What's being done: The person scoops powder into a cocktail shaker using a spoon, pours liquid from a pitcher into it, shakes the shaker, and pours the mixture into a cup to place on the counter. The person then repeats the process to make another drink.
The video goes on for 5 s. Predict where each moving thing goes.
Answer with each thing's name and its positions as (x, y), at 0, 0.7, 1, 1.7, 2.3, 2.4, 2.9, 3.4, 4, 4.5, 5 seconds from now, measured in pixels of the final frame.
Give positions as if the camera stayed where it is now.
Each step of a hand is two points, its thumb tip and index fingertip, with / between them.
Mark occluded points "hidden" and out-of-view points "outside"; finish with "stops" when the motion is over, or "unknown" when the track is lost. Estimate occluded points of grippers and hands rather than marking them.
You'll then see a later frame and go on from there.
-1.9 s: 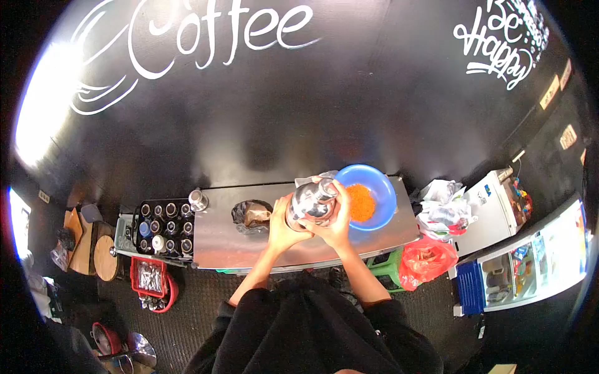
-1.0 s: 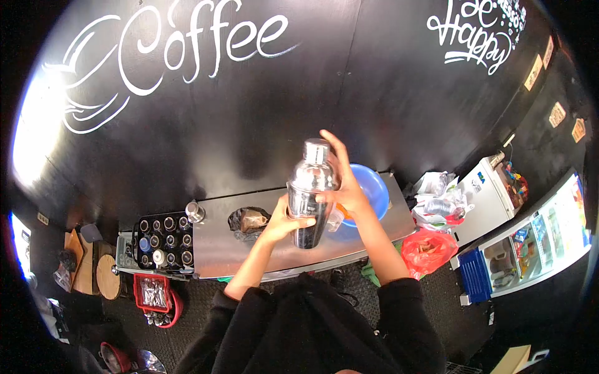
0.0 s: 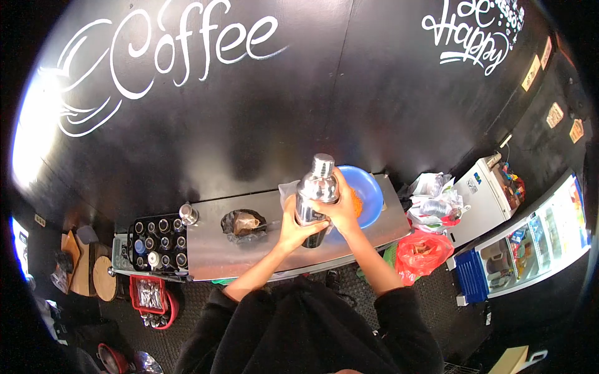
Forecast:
steel cocktail shaker body: (313, 223) (343, 172) (320, 199) (312, 192) (313, 207) (332, 166) (318, 216) (335, 192) (329, 183) (308, 167) (255, 202)
steel domed shaker lid: (320, 180) (374, 151) (344, 154) (330, 147) (316, 158) (364, 133) (326, 171) (346, 150) (348, 148) (336, 138) (253, 158)
left hand: (326, 225)/(311, 195) (251, 198)/(250, 186) (237, 198)/(239, 188) (234, 197)/(236, 188) (251, 198)/(254, 188) (241, 196)/(243, 184) (256, 201)/(259, 192) (264, 193)/(265, 183) (237, 210)/(237, 199) (206, 198)/(207, 190) (263, 183)/(249, 157)
right hand: (306, 207)/(322, 168) (368, 157)/(365, 149) (358, 158)/(352, 152) (328, 164)/(330, 149) (314, 198)/(325, 147) (363, 148)/(352, 138) (324, 191)/(337, 161) (342, 169)/(349, 147) (347, 159)/(338, 148) (322, 154)/(344, 138) (253, 171)/(266, 149)

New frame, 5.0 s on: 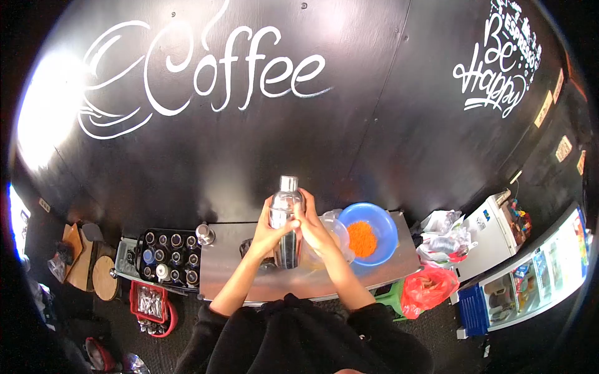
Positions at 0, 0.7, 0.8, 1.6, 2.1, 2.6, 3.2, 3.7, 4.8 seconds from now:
steel cocktail shaker body: (286, 239) (250, 199) (282, 242) (241, 202) (257, 213) (287, 252) (296, 229) (292, 226) (317, 257)
steel domed shaker lid: (288, 196) (208, 169) (268, 197) (210, 156) (234, 164) (286, 196) (280, 169) (280, 168) (325, 208)
left hand: (298, 223)/(282, 194) (231, 192)/(225, 180) (280, 232)/(256, 197) (205, 173)/(234, 162) (227, 185)/(252, 175) (261, 206)/(272, 194) (286, 201)/(277, 173) (288, 199)/(262, 175) (325, 237)/(304, 200)
right hand: (288, 210)/(300, 188) (364, 206)/(344, 205) (362, 203)/(343, 206) (343, 212)/(329, 215) (340, 214)/(330, 216) (336, 225)/(328, 226) (327, 218)/(320, 222) (335, 207)/(320, 208) (345, 212)/(330, 211)

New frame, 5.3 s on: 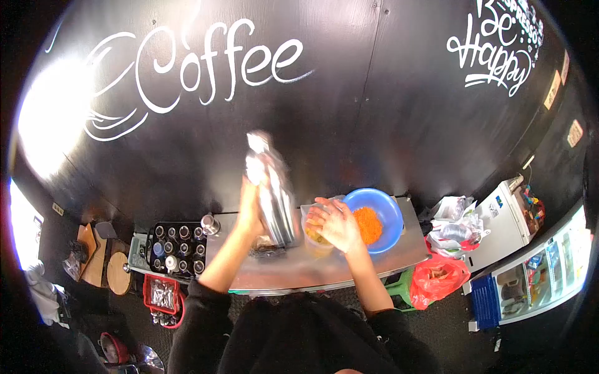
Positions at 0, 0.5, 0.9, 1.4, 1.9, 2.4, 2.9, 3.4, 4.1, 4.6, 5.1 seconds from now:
steel cocktail shaker body: (277, 211) (243, 169) (276, 190) (272, 192) (284, 216) (247, 198) (281, 234) (272, 247) (221, 251) stops
steel domed shaker lid: (262, 155) (200, 127) (252, 135) (241, 137) (267, 164) (189, 157) (286, 218) (288, 232) (226, 243) stops
left hand: (257, 179)/(266, 171) (197, 148)/(222, 132) (254, 163)/(253, 151) (240, 175)/(251, 160) (270, 207)/(257, 173) (196, 191)/(225, 153) (297, 244)/(272, 204) (288, 260)/(271, 228) (233, 260)/(218, 243) (237, 260)/(224, 245) (237, 266)/(225, 247)
right hand: (337, 200)/(318, 199) (318, 203)/(291, 202) (306, 199)/(283, 201) (318, 195)/(291, 196) (320, 202)/(301, 202) (312, 208)/(290, 209) (287, 243)/(294, 210) (277, 250)/(292, 229) (212, 255)/(227, 237) (215, 255)/(225, 236) (216, 260)/(220, 237)

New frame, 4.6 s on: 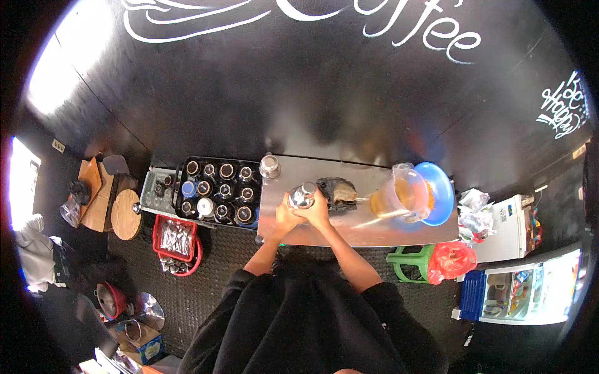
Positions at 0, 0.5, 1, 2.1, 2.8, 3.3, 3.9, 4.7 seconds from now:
steel cocktail shaker body: (296, 202) (296, 205) (305, 197) (311, 219) (323, 218) (298, 205) (293, 208) (288, 206)
steel domed shaker lid: (302, 194) (301, 197) (314, 181) (327, 192) (335, 172) (318, 185) (298, 189) (290, 192)
left hand: (308, 213)/(293, 194) (305, 219)/(292, 196) (316, 209)/(299, 183) (311, 242)/(318, 200) (323, 244)/(328, 198) (309, 220)/(295, 194) (305, 223)/(282, 195) (284, 232)/(269, 208)
right hand: (292, 207)/(307, 186) (295, 214)/(301, 187) (301, 198)/(316, 174) (333, 230)/(310, 184) (348, 193)/(318, 160) (325, 168)/(318, 174) (293, 175)/(292, 183) (278, 219)/(291, 188)

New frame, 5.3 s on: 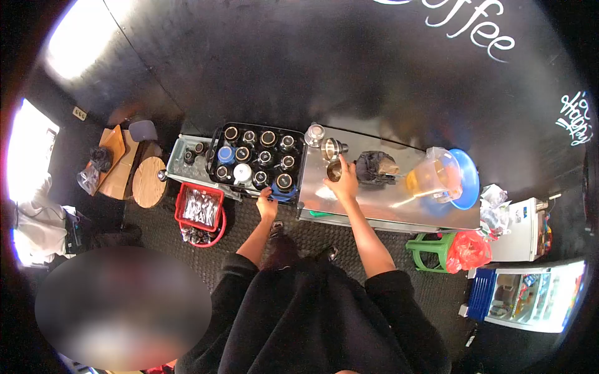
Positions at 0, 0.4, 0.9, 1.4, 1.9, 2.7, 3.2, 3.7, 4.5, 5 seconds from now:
steel cocktail shaker body: (336, 172) (324, 171) (318, 170) (319, 170) (327, 174) (365, 187) (364, 187) (368, 188) stops
black cup with white interior: (261, 179) (261, 179) (259, 175) (271, 165) (297, 175) (339, 191) stops
left hand: (274, 198)/(271, 187) (267, 192)/(272, 185) (266, 185)/(270, 179) (265, 169)/(262, 172) (286, 173)/(286, 178) (330, 190)/(328, 194) (328, 194)/(325, 188) (329, 195)/(327, 196) stops
right hand: (325, 182)/(341, 155) (315, 179)/(332, 152) (308, 179)/(325, 152) (308, 178)/(325, 151) (314, 179)/(341, 166) (355, 198)/(372, 174) (354, 199)/(362, 173) (357, 196)/(358, 173) (354, 185)/(354, 174) (352, 185)/(352, 173)

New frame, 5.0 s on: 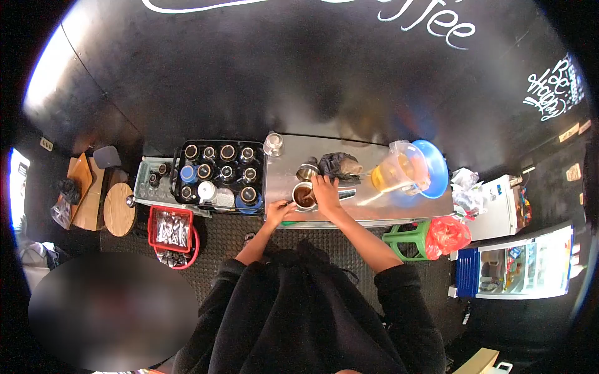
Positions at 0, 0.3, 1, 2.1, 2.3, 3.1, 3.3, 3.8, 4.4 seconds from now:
steel cocktail shaker body: (334, 194) (333, 191) (331, 191) (325, 188) (327, 186) (336, 182) stops
black cup with white interior: (304, 196) (304, 196) (303, 196) (304, 196) (304, 195) (303, 195) (301, 192) (312, 200) (240, 259)
left hand: (294, 203)/(294, 204) (294, 204)/(294, 205) (294, 204)/(293, 204) (292, 204)/(292, 202) (292, 202)/(292, 203) (294, 198)/(295, 206) (291, 198)/(291, 204) (297, 205)/(293, 213) (215, 276)/(224, 275)
right hand: (316, 191)/(315, 179) (314, 188)/(312, 180) (310, 186)/(310, 181) (321, 200)/(330, 174) (323, 198)/(335, 172) (332, 193)/(351, 175) (332, 208)/(341, 194) (316, 222)/(321, 176) (252, 284)/(236, 236)

